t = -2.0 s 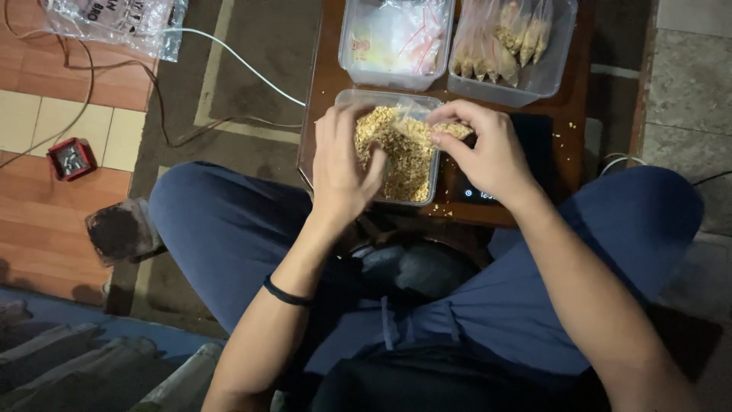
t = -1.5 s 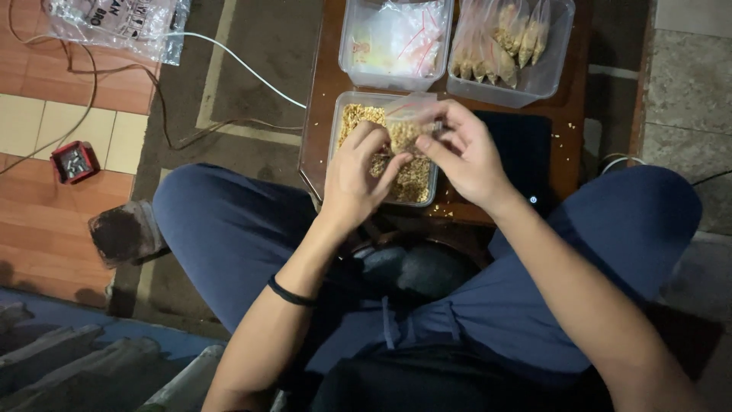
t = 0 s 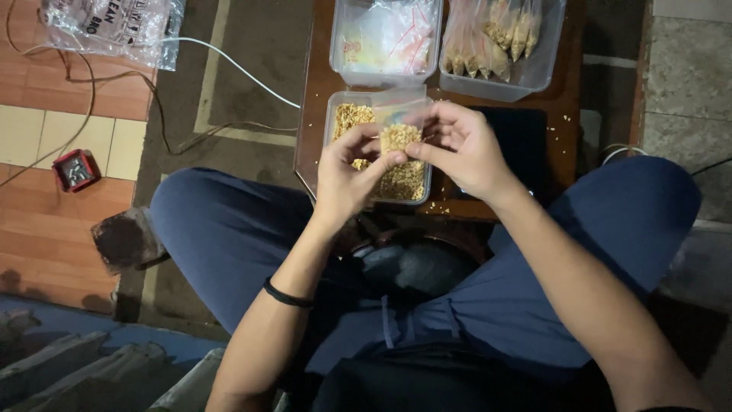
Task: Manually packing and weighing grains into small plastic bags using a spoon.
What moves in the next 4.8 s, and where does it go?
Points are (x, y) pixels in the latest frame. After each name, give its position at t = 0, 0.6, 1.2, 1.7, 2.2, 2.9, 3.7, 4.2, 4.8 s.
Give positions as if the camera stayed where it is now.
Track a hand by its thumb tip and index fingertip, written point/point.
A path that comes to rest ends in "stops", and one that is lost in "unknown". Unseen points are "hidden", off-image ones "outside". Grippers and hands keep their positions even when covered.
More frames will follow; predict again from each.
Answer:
small plastic bag filled with grains: (400, 128) (394, 121) (400, 128) (407, 138) (407, 139) (458, 123) (547, 46) (538, 42) hidden
left hand: (410, 156)/(397, 137) (407, 149)/(388, 142) (411, 160)/(392, 139) (409, 156)/(399, 136) (399, 146)/(393, 130) (383, 126)/(387, 126) (516, 57)/(529, 14) (519, 62)/(520, 32) (427, 45)/(423, 23)
right hand: (399, 150)/(404, 123) (407, 131)/(416, 105) (399, 151)/(404, 121) (396, 157)/(400, 125) (403, 151)/(402, 141) (474, 94)/(469, 90) (561, 61)/(562, 63) (542, 69)/(546, 54) (549, 54)/(539, 48)

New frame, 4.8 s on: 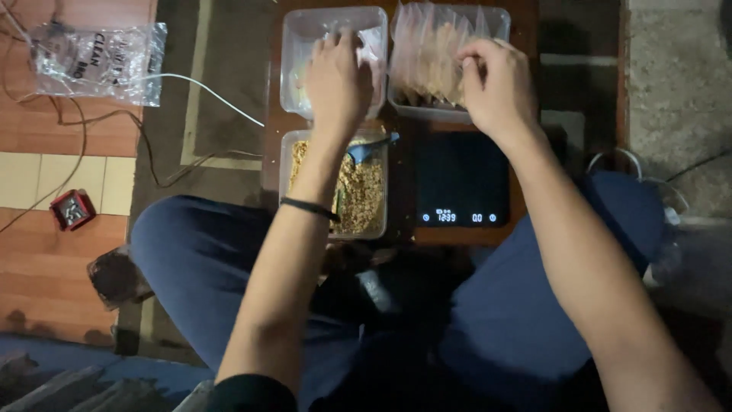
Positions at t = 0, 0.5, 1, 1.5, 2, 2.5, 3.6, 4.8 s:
small clear empty zip bag: hidden hidden (351, 50) (396, 188) (406, 161) (391, 138) (411, 143) (384, 155)
left hand: (360, 64)/(352, 44) (326, 58)/(324, 62) (342, 89)/(333, 81) (388, 177)/(373, 142) (384, 164)/(377, 153) (364, 157)/(363, 148) (375, 175)/(366, 170) (400, 180)/(383, 129)
right hand: (470, 62)/(461, 57) (457, 73)/(450, 61) (441, 104)/(434, 83) (398, 167)/(381, 175) (401, 157)/(402, 144) (427, 147)/(439, 89) (459, 109)/(451, 120) (389, 163)/(392, 159)

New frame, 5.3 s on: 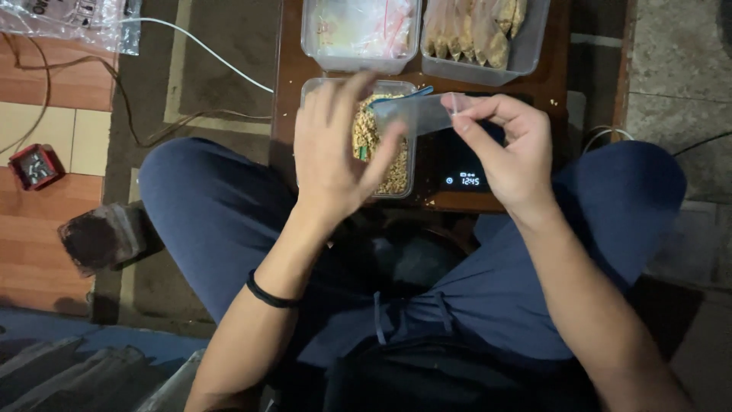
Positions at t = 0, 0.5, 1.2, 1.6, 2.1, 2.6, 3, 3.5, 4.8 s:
small clear empty zip bag: (416, 114) (366, 114) (281, 106) (288, 104) (293, 103) (338, 133) (365, 144) (345, 126) (345, 122)
blue plastic spoon: (403, 97) (403, 97) (384, 99) (379, 104) (385, 153) (421, 113) (396, 121) (390, 145) (393, 138)
left hand: (404, 120)/(373, 71) (389, 120)/(371, 80) (313, 101)/(275, 66) (315, 103)/(275, 69) (319, 102)/(282, 68) (359, 146)/(339, 111) (382, 162)/(371, 121) (362, 132)/(349, 108) (366, 128)/(353, 104)
right hand: (456, 126)/(458, 121) (444, 102)/(445, 74) (382, 125)/(380, 114) (397, 102)/(391, 93) (401, 146)/(394, 145) (438, 100)/(427, 100) (411, 110)/(406, 113) (402, 134)/(394, 136) (407, 127)/(398, 124)

